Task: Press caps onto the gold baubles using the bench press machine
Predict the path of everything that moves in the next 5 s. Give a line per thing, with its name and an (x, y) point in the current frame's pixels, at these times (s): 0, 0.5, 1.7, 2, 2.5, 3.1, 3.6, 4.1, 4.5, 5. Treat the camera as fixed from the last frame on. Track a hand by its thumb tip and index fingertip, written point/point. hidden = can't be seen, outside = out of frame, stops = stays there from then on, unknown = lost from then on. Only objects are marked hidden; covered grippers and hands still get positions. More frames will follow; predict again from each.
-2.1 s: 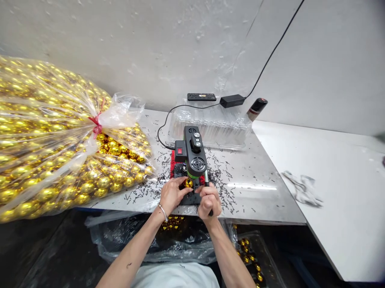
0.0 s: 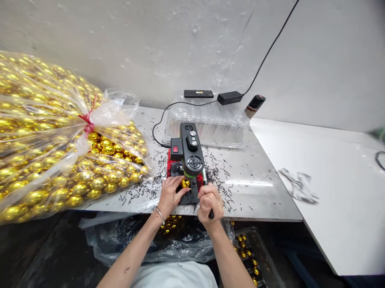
black press lever handle: (211, 213) (206, 211) (215, 209) (213, 210) (213, 209) (217, 208) (222, 207) (219, 208) stops
gold bauble: hidden hidden hidden hidden (140, 188) (177, 182) (184, 180) (179, 177) (179, 179) (185, 183)
gold bauble: hidden hidden hidden hidden (136, 205) (170, 198) hidden hidden hidden hidden
left hand: (188, 186)/(186, 178) (188, 186)/(186, 178) (147, 161)/(146, 155) (144, 157)/(143, 149) (137, 183)/(142, 181) (184, 185)/(179, 175) (187, 184)/(184, 176) (182, 180)/(180, 173) (182, 182)/(180, 175) (189, 188)/(187, 181)
right hand: (206, 199)/(198, 206) (202, 200)/(197, 206) (207, 191)/(201, 202) (205, 191)/(201, 205) (206, 192)/(201, 205) (209, 188)/(204, 204) (211, 185)/(206, 201) (211, 187)/(206, 204) stops

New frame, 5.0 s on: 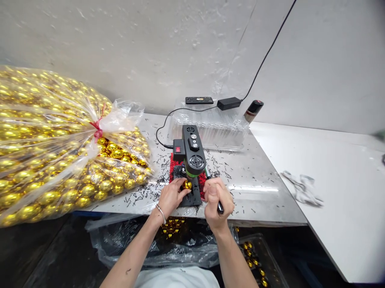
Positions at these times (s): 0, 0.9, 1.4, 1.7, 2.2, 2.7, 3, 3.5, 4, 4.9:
black press lever handle: (220, 207) (219, 208) (218, 207) (218, 207) (223, 201) (222, 205) (221, 206) (209, 212) (203, 210) (217, 208)
gold bauble: hidden hidden (157, 254) (173, 212) (180, 184) (185, 183) (187, 185) (188, 186) (188, 186) hidden
left hand: (191, 190)/(189, 183) (188, 189)/(187, 180) (166, 227)/(168, 236) (176, 213)/(178, 204) (185, 185)/(179, 179) (187, 187)/(184, 179) (189, 189)/(186, 180) (190, 189)/(186, 182) (189, 189)/(186, 182) (150, 170)/(150, 167)
right hand: (211, 189)/(205, 203) (212, 191)/(206, 204) (210, 188)/(205, 203) (210, 189)/(205, 204) (213, 179)/(209, 198) (212, 184)/(207, 200) (212, 185)/(208, 201) (205, 199)/(200, 206) (202, 200)/(197, 205) (210, 188)/(203, 201)

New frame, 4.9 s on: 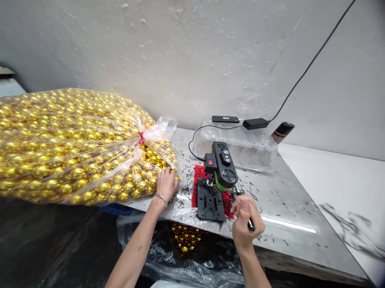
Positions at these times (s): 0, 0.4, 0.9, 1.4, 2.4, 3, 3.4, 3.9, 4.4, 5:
black press lever handle: (250, 224) (250, 224) (249, 225) (252, 223) (254, 221) (259, 218) (254, 223) (238, 228) (255, 220) (250, 225)
gold bauble: hidden hidden (174, 169) (199, 191) (193, 194) (208, 196) (212, 198) (211, 198) (209, 198) hidden
gold bauble: hidden hidden (168, 180) (191, 202) (187, 204) hidden hidden hidden hidden (172, 266)
left hand: (177, 178)/(177, 175) (177, 178)/(179, 174) (173, 167)/(175, 164) (198, 188)/(199, 187) (193, 189)/(194, 189) (212, 201)/(209, 190) (214, 203)/(213, 195) (214, 203)/(212, 196) (213, 203)/(210, 195) (191, 238)/(186, 253)
right hand: (242, 203)/(235, 215) (241, 204)/(235, 217) (240, 205)/(234, 217) (243, 203)/(236, 215) (244, 201)/(238, 216) (247, 197)/(242, 213) (243, 204)/(239, 217) (236, 216)/(228, 220) (245, 199)/(237, 210) (242, 203)/(236, 217)

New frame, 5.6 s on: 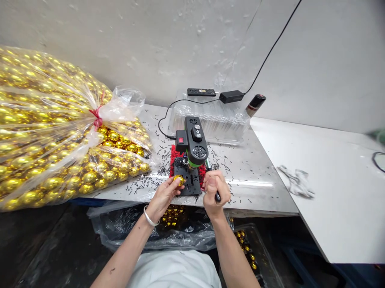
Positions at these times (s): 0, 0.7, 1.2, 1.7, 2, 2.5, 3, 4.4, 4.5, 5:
black press lever handle: (217, 196) (216, 197) (215, 199) (212, 199) (210, 199) (220, 194) (218, 195) (224, 191) stops
gold bauble: (179, 181) (185, 177) (188, 177) (188, 177) (188, 176) (178, 212) hidden hidden hidden hidden
gold bauble: hidden hidden hidden hidden hidden hidden hidden (185, 173) (177, 171) (182, 174)
left hand: (182, 178)/(183, 178) (188, 180)/(187, 173) (190, 179)/(189, 172) (191, 179)/(189, 172) (190, 178)/(189, 171) (177, 198)/(176, 184) (148, 155)/(151, 153) (187, 177)/(185, 168) (181, 173)/(179, 165) (185, 176)/(182, 169)

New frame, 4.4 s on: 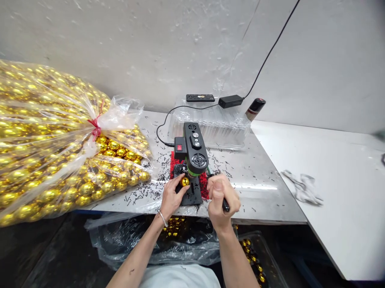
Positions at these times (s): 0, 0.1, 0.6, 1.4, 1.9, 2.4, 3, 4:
black press lever handle: (225, 205) (224, 205) (224, 205) (212, 211) (211, 212) (210, 211) (224, 201) (218, 208)
gold bauble: (185, 182) (176, 179) (182, 183) (188, 184) (188, 184) (189, 184) (183, 194) hidden
left hand: (187, 185)/(185, 176) (180, 181)/(178, 173) (185, 185)/(181, 177) (191, 187)/(189, 179) (191, 188)/(189, 179) (191, 187)/(189, 178) (186, 201)/(186, 188) (144, 157)/(151, 150)
right hand: (215, 184)/(210, 200) (214, 184)/(211, 200) (215, 185)/(210, 201) (208, 198)/(202, 206) (208, 202)/(201, 207) (206, 200)/(200, 205) (214, 182)/(211, 198) (210, 190)/(206, 200)

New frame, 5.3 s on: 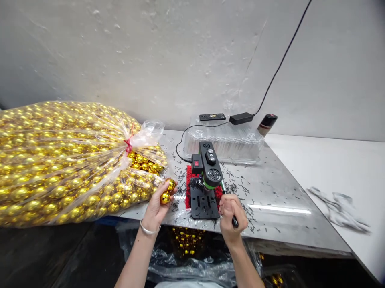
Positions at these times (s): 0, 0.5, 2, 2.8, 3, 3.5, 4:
black press lever handle: (235, 221) (233, 221) (230, 225) (229, 226) (228, 225) (241, 213) (235, 219)
gold bauble: (171, 186) (191, 197) (205, 199) (205, 198) (205, 198) (201, 208) hidden
gold bauble: (165, 198) (184, 209) hidden hidden hidden hidden (188, 250)
left hand: (168, 183)/(169, 179) (192, 197)/(190, 190) (207, 201)/(204, 193) (207, 203)/(205, 193) (207, 203)/(205, 193) (207, 216)/(203, 208) (192, 244)/(194, 236)
right hand: (226, 203)/(221, 215) (226, 204)/(220, 215) (224, 211)/(219, 219) (225, 214)/(218, 219) (224, 213)/(217, 218) (230, 196)/(226, 211) (227, 201)/(223, 215)

